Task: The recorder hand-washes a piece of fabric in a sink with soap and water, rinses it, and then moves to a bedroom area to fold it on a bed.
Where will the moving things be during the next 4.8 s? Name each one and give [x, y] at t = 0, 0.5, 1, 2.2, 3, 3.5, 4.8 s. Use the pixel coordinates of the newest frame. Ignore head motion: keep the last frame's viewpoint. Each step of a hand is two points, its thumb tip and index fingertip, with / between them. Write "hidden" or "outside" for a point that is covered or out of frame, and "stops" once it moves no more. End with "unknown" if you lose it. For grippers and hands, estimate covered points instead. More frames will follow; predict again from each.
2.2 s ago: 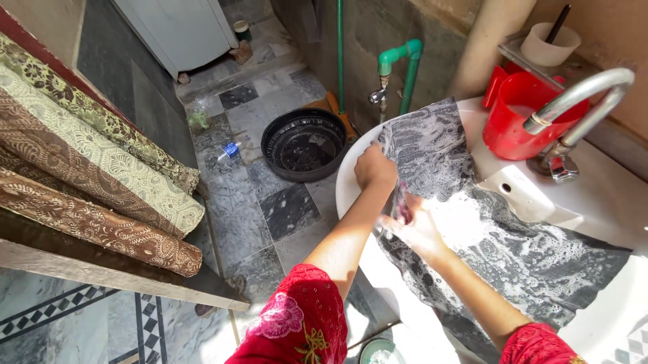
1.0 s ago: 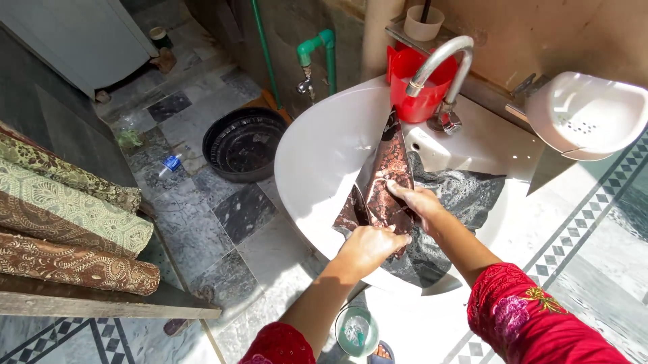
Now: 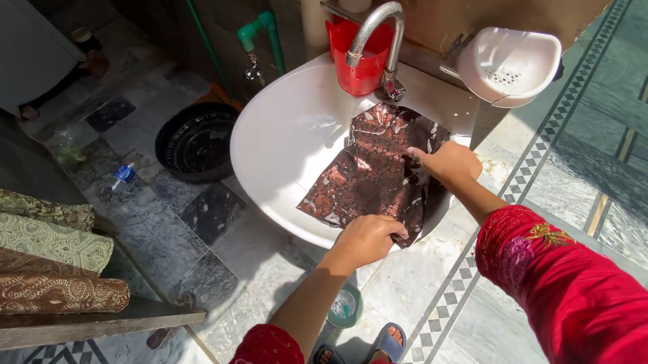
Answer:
small pink scrubbing rag: hidden [371, 161] [410, 153] [407, 142] [410, 130] [374, 142] [334, 136]
left hand: [388, 237]/[403, 236] [362, 224]/[357, 205] [358, 225]/[332, 196] [360, 227]/[336, 193] [356, 223]/[341, 190] [351, 217]/[321, 185] [352, 213]/[308, 180]
right hand: [418, 152]/[448, 155] [360, 198]/[357, 187] [405, 168]/[410, 164] [392, 166]/[400, 160] [385, 157]/[395, 147] [376, 176]/[360, 159] [330, 157]/[338, 129]

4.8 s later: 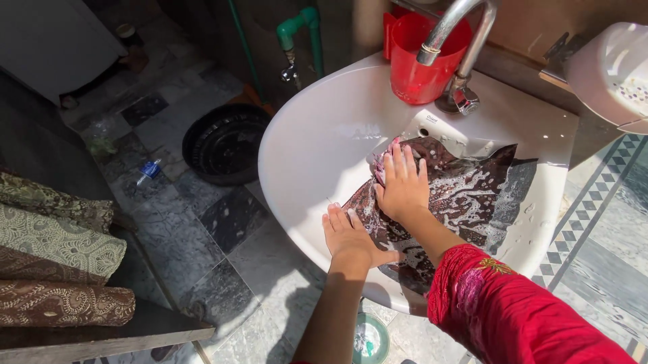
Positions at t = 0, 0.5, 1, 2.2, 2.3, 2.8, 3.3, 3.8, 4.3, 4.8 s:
brown patterned sheet with grey backing: [440, 207] [431, 209] [442, 208] [403, 198] [388, 194] [390, 161] [347, 190] [335, 192] [345, 183] [345, 184]
small pink scrubbing rag: [385, 161] [403, 202] [352, 199] hidden hidden [435, 182] [366, 203] [350, 180] [312, 186] [285, 153]
left hand: [403, 259]/[350, 210] [386, 254]/[350, 206] [363, 237]/[349, 213] [351, 145]/[356, 147] [340, 132]/[345, 132] [302, 147]/[309, 146] [310, 214]/[310, 200] [299, 203]/[270, 171] [289, 185]/[272, 159] [285, 174]/[274, 153]
right hand: [378, 185]/[390, 153] [435, 212]/[413, 203] [353, 230]/[343, 203] [416, 158]/[406, 143] [414, 147]/[410, 135] [422, 172]/[403, 153] [356, 188]/[367, 195] [362, 209]/[349, 186] [319, 210]/[307, 185] [287, 179]/[281, 158]

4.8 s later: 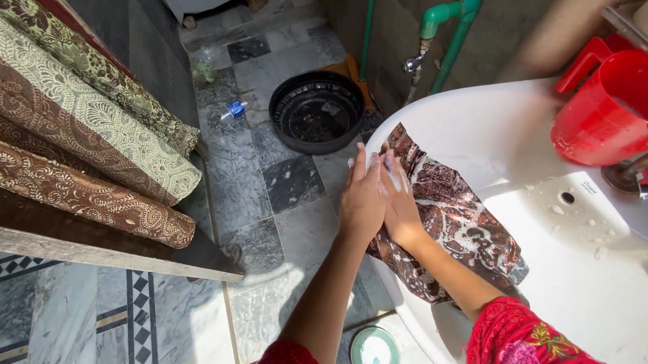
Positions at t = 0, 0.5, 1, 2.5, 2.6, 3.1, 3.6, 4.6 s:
brown patterned sheet with grey backing: [443, 220] [442, 223] [443, 217] [439, 224] [441, 223] [454, 220] [452, 228] [457, 224]
small pink scrubbing rag: [388, 158] [386, 152] [390, 157] [383, 222] [394, 216] [406, 223] [510, 219] [485, 280]
left hand: [381, 183]/[378, 155] [375, 179]/[367, 152] [371, 181]/[367, 150] [381, 185]/[359, 154] [378, 184]/[357, 154] [382, 203]/[371, 161] [438, 269]/[428, 223] [445, 286]/[455, 246]
right hand: [380, 188]/[380, 161] [368, 173]/[386, 141] [378, 180]/[385, 152] [383, 244]/[375, 217] [387, 244]/[382, 215] [407, 252]/[401, 222] [480, 232]/[501, 215] [496, 302]/[478, 272]

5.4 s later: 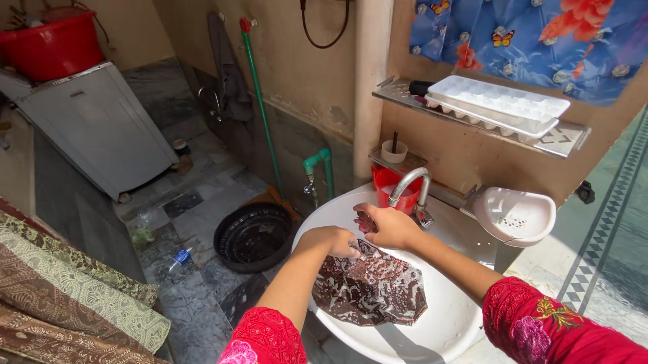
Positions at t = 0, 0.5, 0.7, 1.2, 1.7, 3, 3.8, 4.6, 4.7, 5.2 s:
small pink scrubbing rag: [366, 221] [366, 190] [368, 184] [360, 184] [361, 177] [380, 160] [386, 157] [396, 157] stops
left hand: [356, 257]/[355, 247] [349, 230]/[347, 216] [348, 224]/[346, 210] [350, 211]/[347, 200] [354, 201]/[351, 192] [378, 187]/[375, 165] [372, 200]/[369, 173] [376, 253]/[375, 235] [379, 257]/[380, 232] [399, 264]/[396, 235]
right hand: [371, 238]/[358, 211] [369, 201]/[358, 188] [370, 195]/[359, 182] [361, 186]/[351, 178] [365, 178]/[355, 172] [379, 167]/[384, 140] [385, 167]/[389, 156] [385, 235]/[387, 233] [392, 241]/[393, 240] [424, 226]/[428, 230]

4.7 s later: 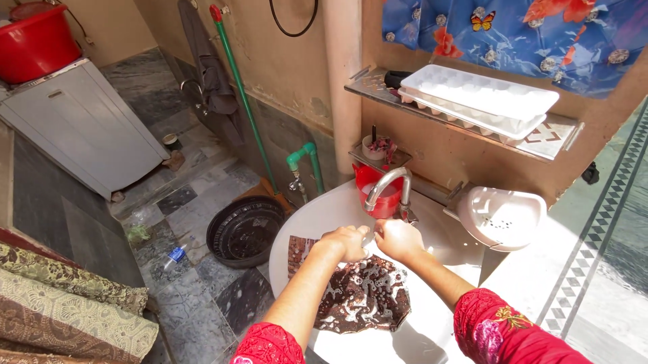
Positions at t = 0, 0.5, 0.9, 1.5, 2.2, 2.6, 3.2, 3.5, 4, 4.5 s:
left hand: [363, 254]/[365, 227] [386, 259]/[384, 228] [385, 254]/[383, 226] [393, 252]/[384, 224] [398, 257]/[387, 227] [402, 253]/[390, 222] [400, 252]/[388, 224] [399, 254]/[384, 226] [395, 250]/[379, 227] [349, 223]/[357, 227]
right hand: [378, 236]/[379, 235] [414, 216]/[419, 219] [406, 214]/[401, 217] [402, 214]/[412, 215] [401, 224]/[407, 222] [390, 222]/[392, 224] [397, 229]/[402, 231] [396, 225]/[402, 229] [402, 217]/[403, 227] [393, 224]/[402, 228]

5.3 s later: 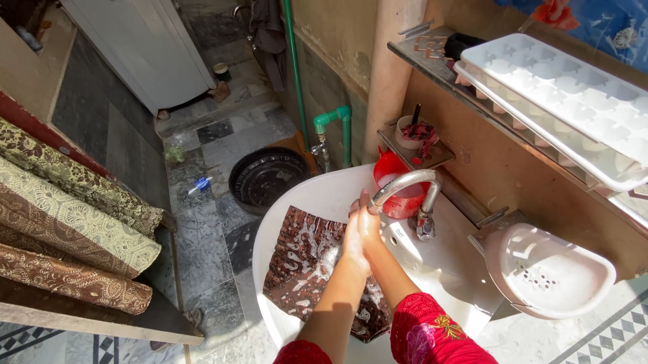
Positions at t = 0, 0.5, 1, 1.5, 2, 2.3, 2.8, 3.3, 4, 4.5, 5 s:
left hand: [361, 196]/[369, 199] [361, 210]/[373, 215] [352, 201]/[356, 206] [345, 196]/[364, 202] [366, 197]/[379, 201] [391, 200]/[405, 198] [352, 197]/[368, 201] [334, 212]/[346, 216] [360, 207]/[363, 218] [361, 223]/[362, 214] [389, 224]/[390, 217]
right hand: [366, 193]/[353, 211] [358, 239]/[363, 236] [351, 222]/[348, 220] [368, 210]/[361, 205] [387, 208]/[386, 208] [439, 213]/[428, 203] [373, 211]/[366, 207] [360, 197]/[354, 204] [347, 229]/[343, 222] [364, 225]/[360, 227] [372, 212]/[358, 209]

